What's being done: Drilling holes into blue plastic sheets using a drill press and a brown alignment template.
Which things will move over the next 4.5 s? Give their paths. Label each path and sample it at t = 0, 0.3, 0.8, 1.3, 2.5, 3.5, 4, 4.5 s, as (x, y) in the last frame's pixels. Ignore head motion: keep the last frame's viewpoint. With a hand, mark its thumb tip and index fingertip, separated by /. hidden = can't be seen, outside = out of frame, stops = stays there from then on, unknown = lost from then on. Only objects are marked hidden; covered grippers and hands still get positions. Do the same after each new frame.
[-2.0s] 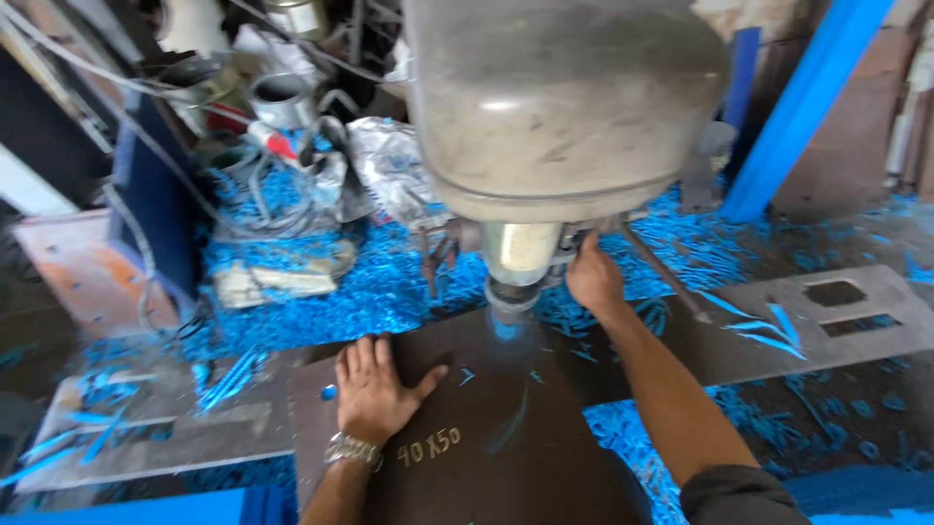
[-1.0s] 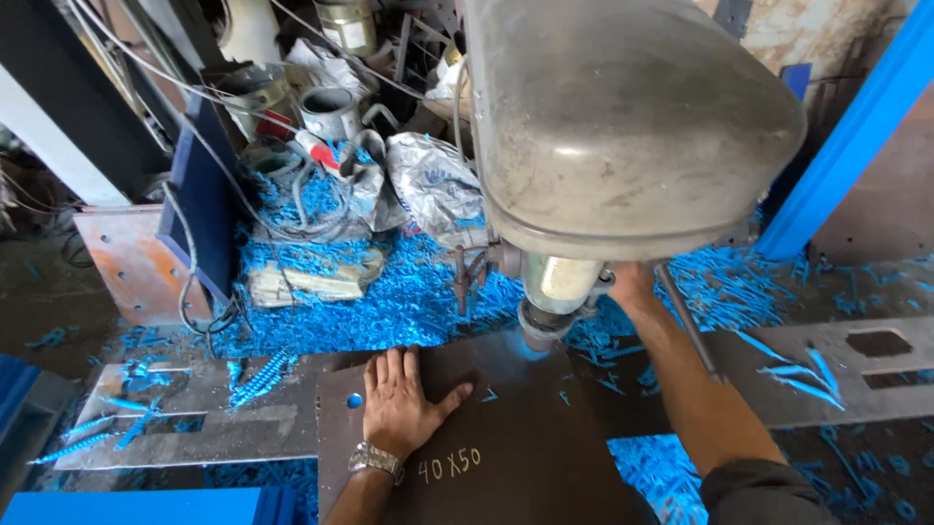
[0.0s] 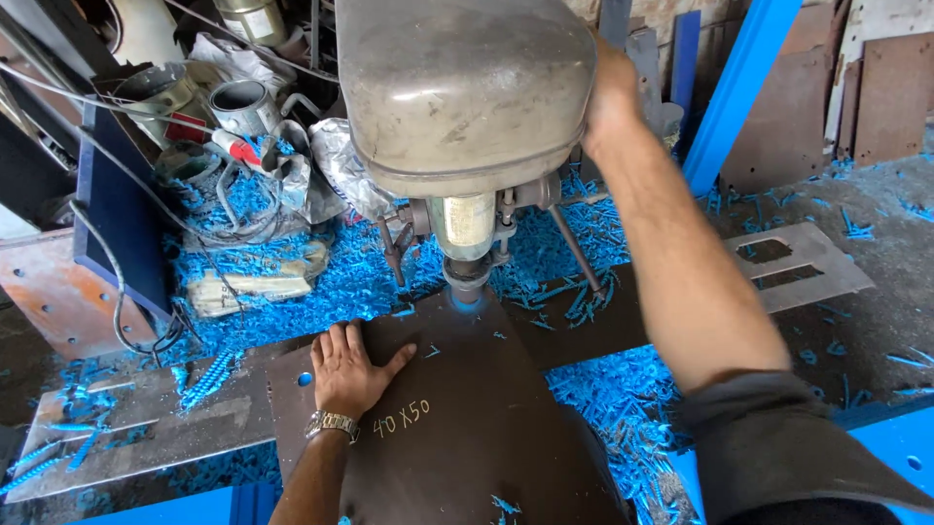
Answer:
brown template marked 40X50 with blue sheets stacked under it: (430, 426) (436, 426) (429, 423) (429, 421) (421, 425) (418, 417) (420, 420) (406, 448)
drill press spoked feed handle: (546, 193) (546, 192) (547, 185) (546, 183) (535, 189) (543, 183) (566, 190) (542, 178)
left hand: (412, 349)/(352, 324) (412, 348)/(351, 320) (411, 342)/(350, 314) (410, 342)/(349, 300) (414, 345)/(347, 298) (410, 337)/(347, 291) (411, 341)/(348, 298) (561, 507)/(549, 466)
right hand: (585, 33)/(553, 29) (590, 33)/(566, 32) (610, 41)/(585, 41) (631, 44)/(599, 42) (653, 82)/(639, 143) (682, 67)/(638, 104) (562, 178)/(541, 209) (584, 251)/(574, 295)

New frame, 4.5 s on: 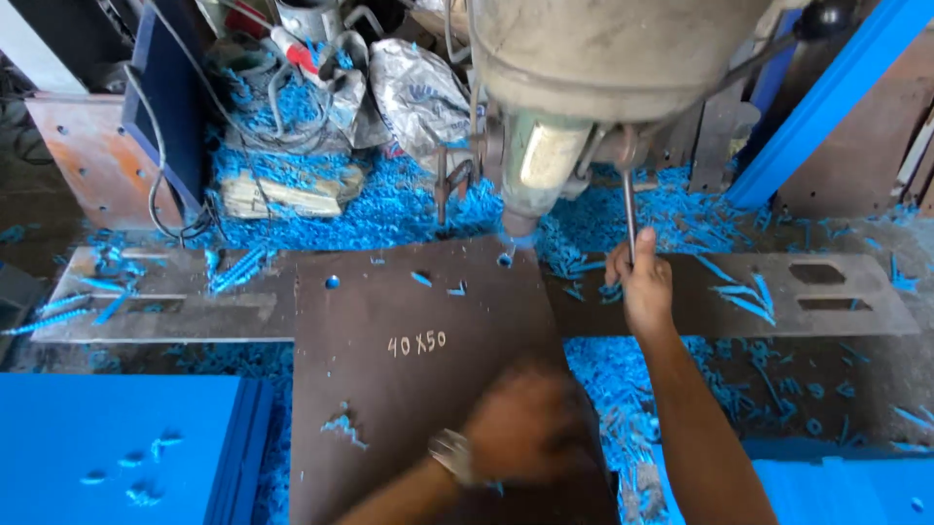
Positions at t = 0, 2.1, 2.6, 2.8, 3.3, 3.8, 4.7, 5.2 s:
brown template marked 40X50 with blue sheets stacked under it: (438, 382) hidden hidden hidden (412, 436) (422, 423) stops
right hand: (651, 233)/(627, 275) (662, 231)/(643, 277) (654, 234)/(636, 280) (656, 236)/(633, 280) (760, 193)/(736, 184) (778, 226)/(757, 247) (653, 305)/(667, 297) (621, 304)/(634, 303)

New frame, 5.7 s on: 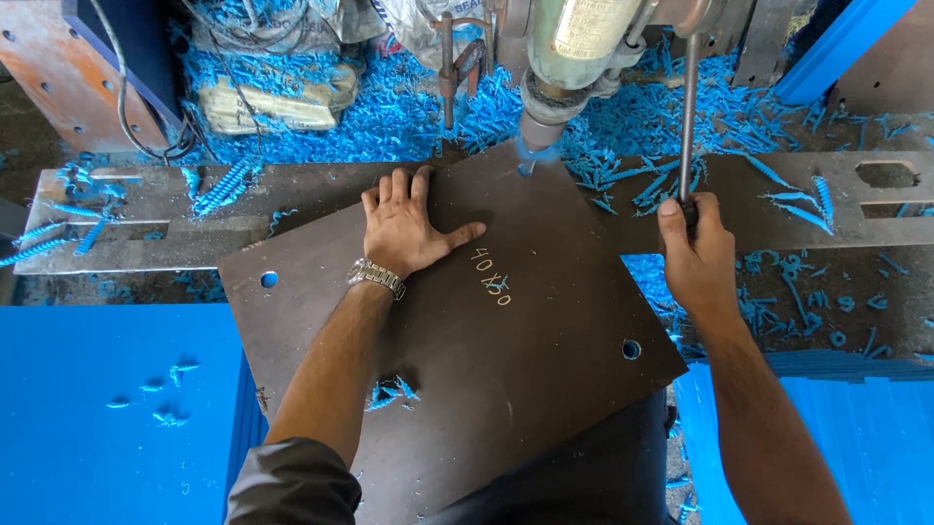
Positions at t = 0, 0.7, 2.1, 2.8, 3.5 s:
drill press spoked feed handle: (693, 22) (686, 23) (689, 15) (701, 19) (721, 15)
right hand: (665, 204)/(671, 215) (638, 194)/(652, 194) (614, 155)/(645, 149) (614, 129)/(655, 118) (626, 115)/(669, 83)

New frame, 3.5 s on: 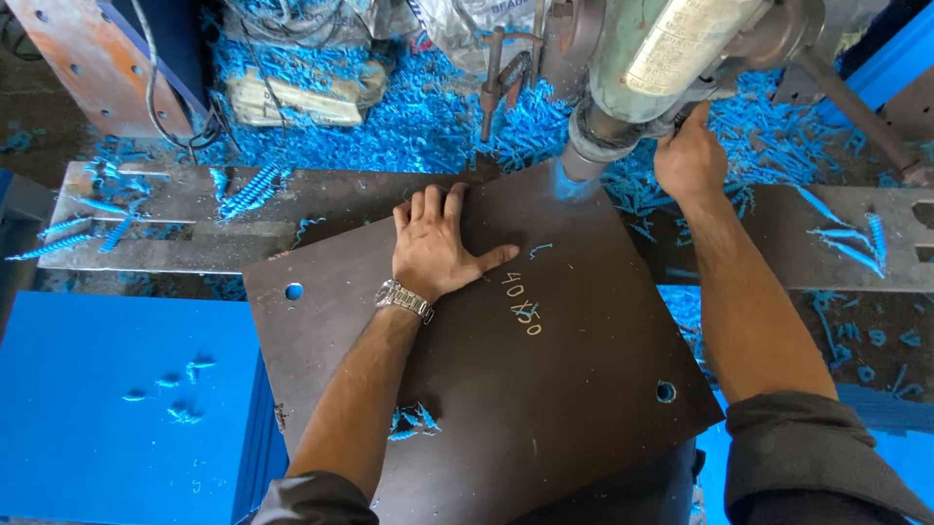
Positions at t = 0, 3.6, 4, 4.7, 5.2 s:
drill press spoked feed handle: (781, 32) hidden (754, 45) (765, 39) (776, 25)

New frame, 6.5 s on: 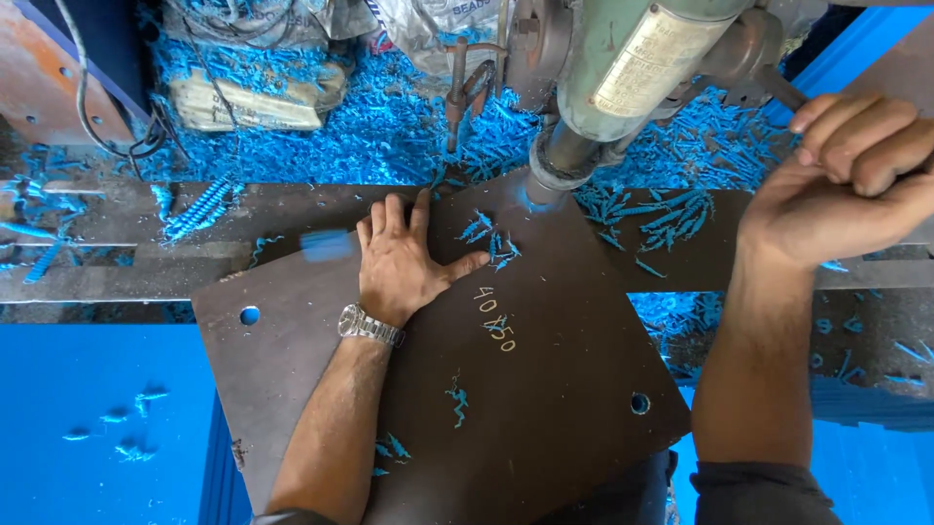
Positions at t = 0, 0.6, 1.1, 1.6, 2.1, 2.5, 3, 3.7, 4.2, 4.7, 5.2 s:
brown template marked 40X50 with blue sheets stacked under it: (435, 376) (438, 375) (443, 372) (445, 376) (440, 377) (462, 407) (471, 426) (471, 418) (471, 412) (377, 349) (401, 370)
left hand: (487, 262)/(422, 187) (491, 261)/(426, 188) (492, 260)/(431, 192) (491, 266)/(431, 198) (494, 266)/(433, 198) (533, 331)/(487, 246) (580, 376)/(552, 279) (521, 521)/(538, 442) outside (231, 470)/(179, 444) (292, 460)/(220, 415)
right hand: outside/(860, 185) (925, 155)/(860, 192) (933, 92)/(892, 127) unknown

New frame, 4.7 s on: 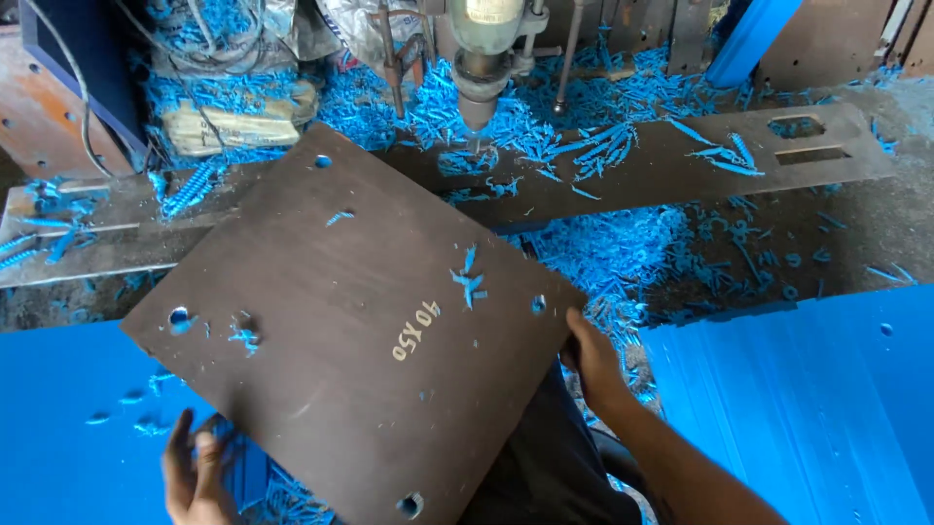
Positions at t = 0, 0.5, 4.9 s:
brown template marked 40X50 with blue sheets stacked under it: (358, 321) (384, 344) (443, 319)
left hand: (234, 434)/(188, 417) (289, 426)/(224, 392) (399, 191)/(345, 161)
right hand: (580, 319)/(562, 329) (652, 321)/(640, 346) unknown

